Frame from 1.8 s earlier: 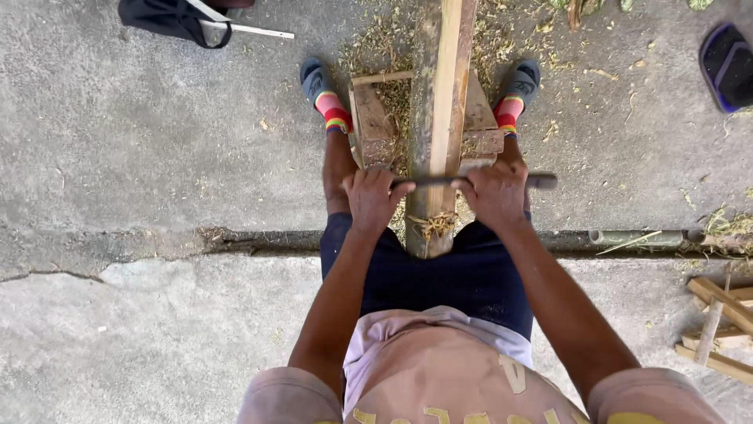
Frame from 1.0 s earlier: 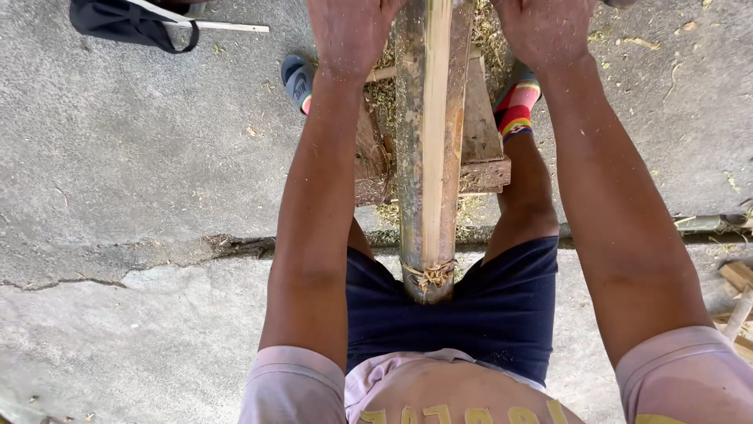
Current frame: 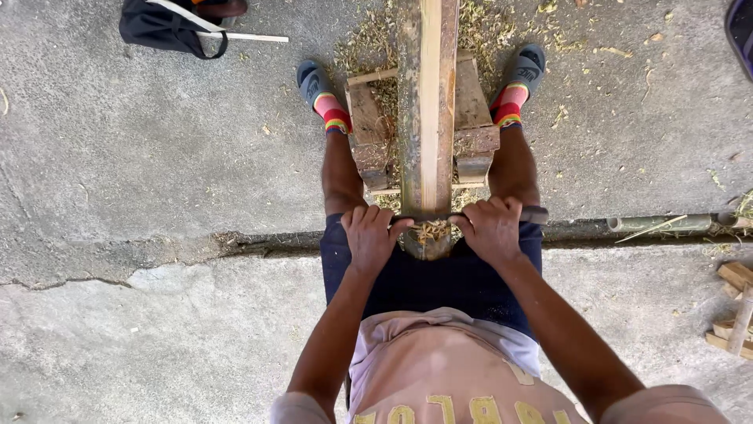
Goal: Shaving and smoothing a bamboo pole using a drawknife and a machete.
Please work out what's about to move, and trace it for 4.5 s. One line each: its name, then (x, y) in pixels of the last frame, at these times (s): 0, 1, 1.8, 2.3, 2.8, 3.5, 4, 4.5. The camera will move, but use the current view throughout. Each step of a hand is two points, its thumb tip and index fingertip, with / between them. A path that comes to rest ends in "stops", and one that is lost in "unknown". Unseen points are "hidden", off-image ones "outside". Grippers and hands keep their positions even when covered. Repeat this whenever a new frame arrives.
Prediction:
machete with a dark handle: (442, 218) (453, 18) (438, 228) (458, 63) outside (440, 213) (452, 68) outside
right hand: (452, 214)/(470, 217) (467, 19)/(485, 18) (448, 218)/(470, 228) (471, 63)/(498, 80) outside (449, 212)/(471, 222) (460, 68)/(487, 80) outside/(496, 3)

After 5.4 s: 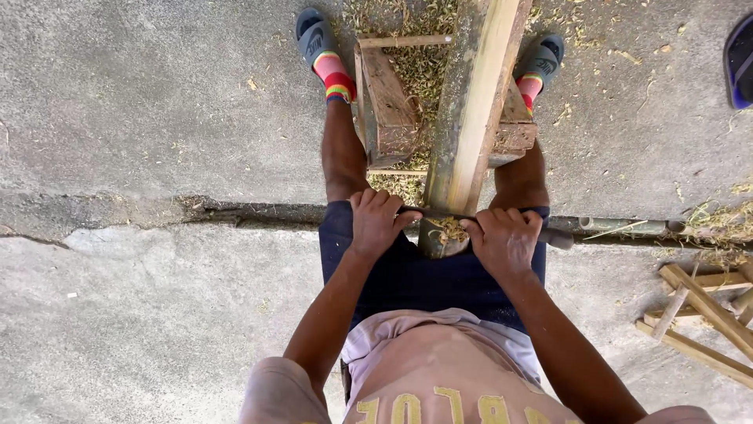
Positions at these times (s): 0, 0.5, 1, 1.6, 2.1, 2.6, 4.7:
machete with a dark handle: (459, 220) (497, 35) outside (452, 177) (475, 75) outside outside
left hand: (421, 213)/(398, 207) (460, 33)/(426, 29) outside (424, 175)/(397, 174) (454, 72)/(423, 67) outside outside
right hand: (464, 216)/(483, 225) (519, 39)/(533, 60) outside (462, 178)/(475, 183) (489, 77)/(502, 92) outside unknown

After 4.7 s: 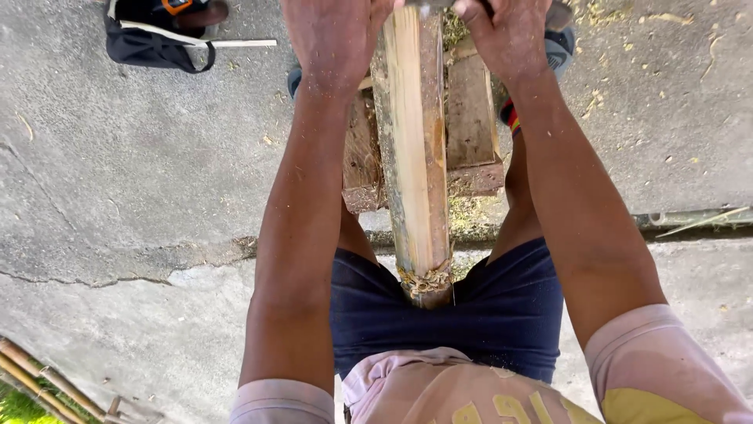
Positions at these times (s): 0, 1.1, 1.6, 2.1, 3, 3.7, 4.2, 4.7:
machete with a dark handle: (433, 2) (451, 237) (437, 91) (425, 12) (442, 192) (456, 226) (459, 112) outside
left hand: outside/(367, 1) (429, 247)/(403, 248) (414, 99)/(378, 98) unknown

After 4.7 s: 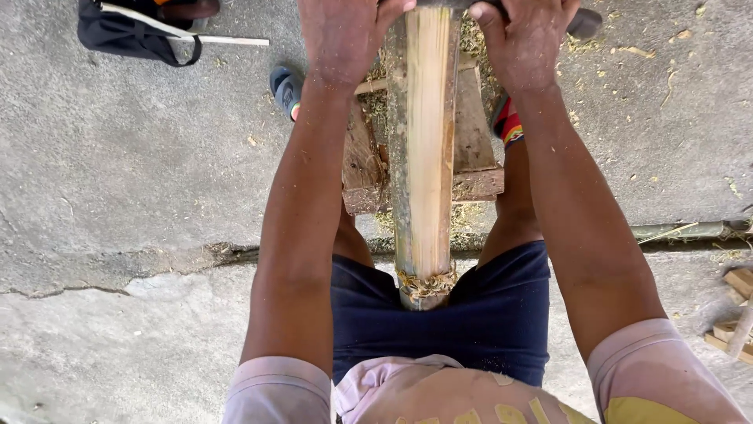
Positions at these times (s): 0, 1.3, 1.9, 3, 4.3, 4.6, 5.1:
machete with a dark handle: (453, 2) (441, 249) (466, 35) (472, 30) (466, 41) (455, 40) (461, 39)
left hand: (413, 8)/outside (379, 258)/(369, 248) (493, 230)/(462, 220) (485, 222)/(460, 215) stops
right hand: (480, 17)/(487, 1) (506, 252)/(512, 240) (522, 78)/(547, 72) (514, 84)/(532, 82) (490, 95)/(501, 95) (486, 92)/(495, 94) (482, 82)/(494, 90)

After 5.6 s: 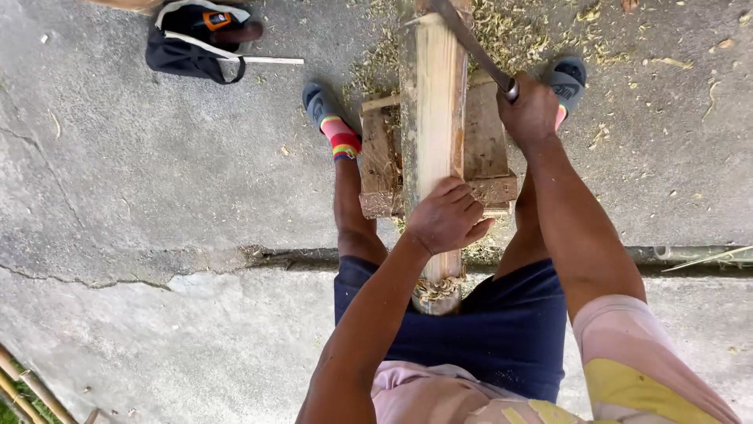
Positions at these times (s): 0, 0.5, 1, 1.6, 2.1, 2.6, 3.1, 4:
machete with a dark handle: (476, 51) (431, 89) (420, 107) (469, 42) (426, 121) (499, 29) (469, 100) (532, 101)
right hand: (495, 90)/(506, 96) (484, 96)/(500, 100) (493, 88)/(502, 93) (499, 75)/(507, 74) (493, 105)/(500, 106) (529, 68)/(544, 61) (527, 107)/(535, 97) (573, 84)/(573, 65)

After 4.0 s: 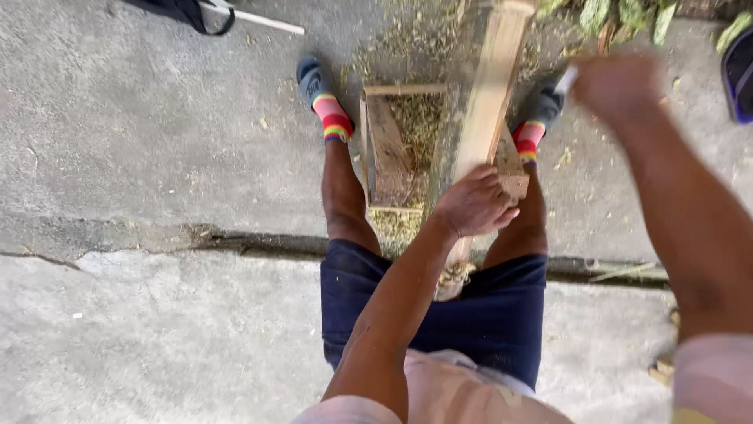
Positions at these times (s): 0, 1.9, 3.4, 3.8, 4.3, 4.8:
machete with a dark handle: (541, 99) (504, 20) outside (489, 120) (455, 268) (481, 105)
left hand: (516, 209)/(488, 205) (444, 9)/(425, 26) outside (434, 93)/(410, 110) (412, 249)/(391, 257) (438, 107)/(404, 110)
right hand: (582, 88)/(582, 71) (553, 36)/(561, 16) unknown

